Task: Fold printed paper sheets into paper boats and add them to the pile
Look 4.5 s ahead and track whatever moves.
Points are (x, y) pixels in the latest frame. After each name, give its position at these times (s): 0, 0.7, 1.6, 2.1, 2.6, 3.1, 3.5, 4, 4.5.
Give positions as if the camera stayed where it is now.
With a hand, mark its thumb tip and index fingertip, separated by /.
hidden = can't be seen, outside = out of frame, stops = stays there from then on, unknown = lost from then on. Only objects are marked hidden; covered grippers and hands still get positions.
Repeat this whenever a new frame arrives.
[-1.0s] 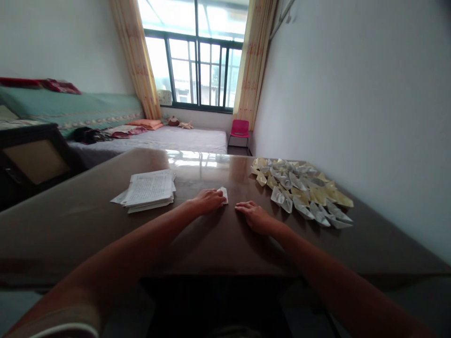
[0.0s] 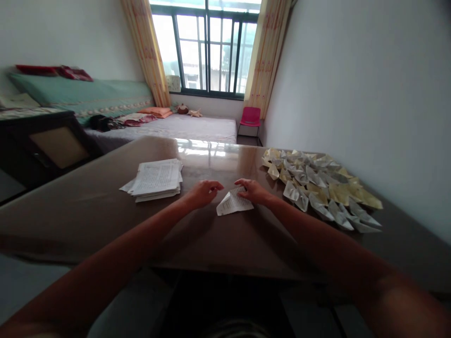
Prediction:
left hand: (217, 193)/(224, 192) (224, 200)/(230, 196) (224, 200)/(232, 193) (225, 201)/(232, 196) (228, 205)/(232, 204) (233, 215)/(231, 208) (227, 211)/(228, 212) stops
right hand: (240, 195)/(235, 185) (235, 195)/(233, 195) (239, 202)/(233, 196) (244, 207)/(236, 202) (242, 201)/(236, 199) (243, 214)/(237, 203) (244, 208)/(245, 209) (242, 209)/(245, 208) (249, 209)/(244, 206)

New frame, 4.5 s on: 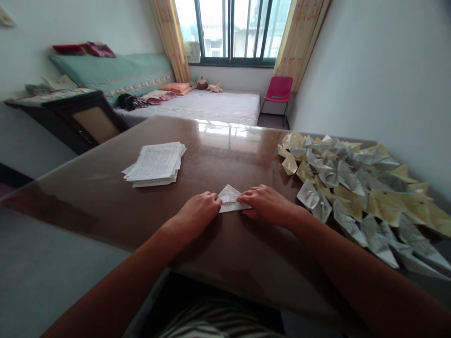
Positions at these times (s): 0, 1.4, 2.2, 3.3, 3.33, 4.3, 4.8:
left hand: (215, 210)/(217, 210) (230, 206)/(227, 207) (228, 205)/(227, 203) (221, 194)/(217, 196) (221, 194)/(217, 196) (232, 209)/(242, 201) (214, 208)/(221, 205)
right hand: (245, 211)/(241, 206) (241, 205)/(239, 201) (241, 201)/(240, 204) (241, 192)/(243, 194) (241, 192)/(243, 193) (252, 205)/(243, 198) (256, 204)/(250, 200)

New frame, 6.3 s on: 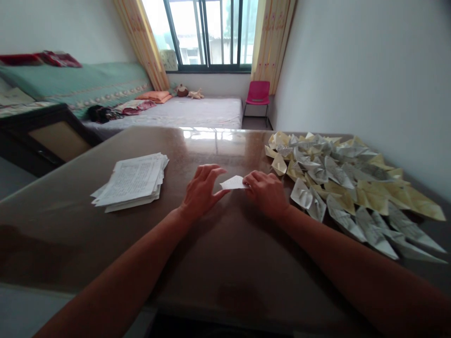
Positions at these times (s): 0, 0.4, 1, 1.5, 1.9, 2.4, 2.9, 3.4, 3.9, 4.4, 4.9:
folded white printed paper: (235, 183) (234, 192) (234, 190) (233, 190) (236, 190) (237, 189) (240, 190) stops
left hand: (230, 191)/(227, 175) (227, 201)/(228, 203) (219, 190)/(220, 192) (221, 189)/(219, 190) (226, 196)/(234, 191) (226, 203)/(236, 195) (233, 196)/(232, 199) (240, 194)/(246, 191) (239, 195)/(243, 196) (240, 195)/(247, 196) (244, 192)/(245, 187)
right hand: (246, 187)/(245, 186) (244, 200)/(241, 201) (247, 191)/(245, 193) (247, 192)/(246, 189) (248, 192)/(245, 191) (250, 203)/(248, 205) (252, 191)/(253, 189) (253, 198)/(248, 190) (261, 193)/(255, 194) (254, 195)/(250, 194) (252, 192)/(251, 193)

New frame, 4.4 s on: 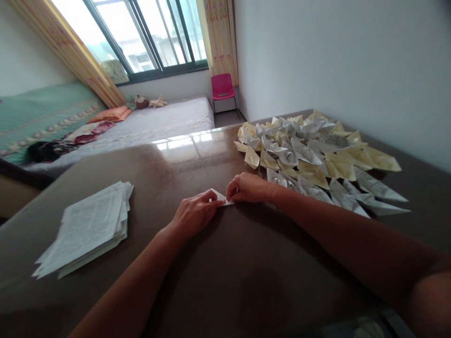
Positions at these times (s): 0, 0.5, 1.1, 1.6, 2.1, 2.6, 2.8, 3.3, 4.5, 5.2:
folded white printed paper: (219, 199) (220, 199) (211, 209) (213, 221) (209, 221) (207, 217) (206, 216) (204, 218) (209, 210) (208, 215)
left hand: (217, 206)/(226, 203) (221, 201)/(222, 194) (222, 205)/(218, 198) (222, 213)/(217, 205) (220, 208)/(214, 208) (218, 201)/(213, 202) (218, 201)/(215, 204) (219, 201)/(215, 205) (213, 201)/(211, 209) (215, 205)/(217, 205)
right hand: (233, 200)/(229, 200) (230, 198)/(230, 199) (230, 199)/(229, 198) (230, 200)/(226, 200) (228, 203)/(223, 202) (224, 196)/(218, 194) (223, 194)/(220, 189) (219, 200)/(219, 202) (222, 189)/(221, 194) (224, 202)/(218, 202)

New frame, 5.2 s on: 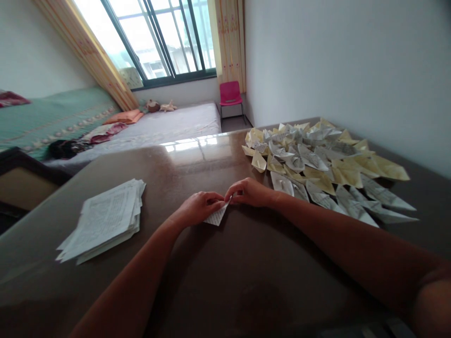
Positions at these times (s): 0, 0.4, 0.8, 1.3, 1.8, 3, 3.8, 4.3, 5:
folded white printed paper: (216, 213) (219, 213) (218, 213) (219, 216) (220, 215) (222, 211) (230, 207) (234, 209) (228, 205)
left hand: (223, 204)/(225, 204) (224, 211)/(224, 204) (222, 203)/(222, 206) (226, 203)/(222, 209) (232, 207)/(225, 203) (225, 192)/(217, 196) (226, 192)/(221, 193) (226, 191)/(221, 195) (220, 186)/(214, 193)
right hand: (231, 202)/(226, 202) (234, 201)/(226, 200) (229, 201)/(225, 199) (228, 204)/(229, 200) (227, 200)/(228, 198) (225, 189)/(227, 188) (224, 193)/(220, 189) (225, 192)/(225, 197) (222, 195)/(218, 185)

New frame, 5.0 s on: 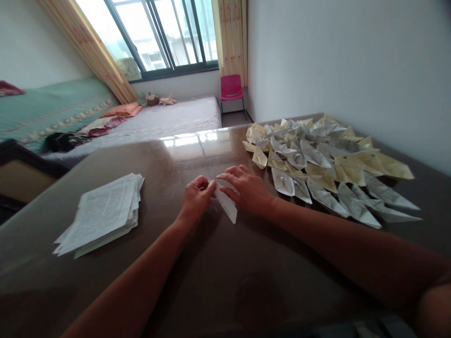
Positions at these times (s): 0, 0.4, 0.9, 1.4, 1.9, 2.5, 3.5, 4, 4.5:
folded white printed paper: (228, 201) (231, 195) (233, 195) (232, 193) (223, 185) (227, 195) (229, 197) stops
left hand: (220, 182)/(214, 189) (222, 182)/(218, 186) (224, 189)/(222, 182) (224, 191)/(224, 181) (222, 189)/(224, 183) (217, 191)/(219, 180) (220, 204)/(225, 206) (222, 199)/(230, 191) (225, 203)/(233, 189)
right hand: (222, 191)/(218, 181) (223, 198)/(218, 187) (228, 196)/(220, 188) (229, 195)/(220, 188) (232, 187)/(223, 175) (232, 189)/(225, 179) (241, 194)/(238, 197) (242, 193)/(238, 197) (242, 197)/(229, 194)

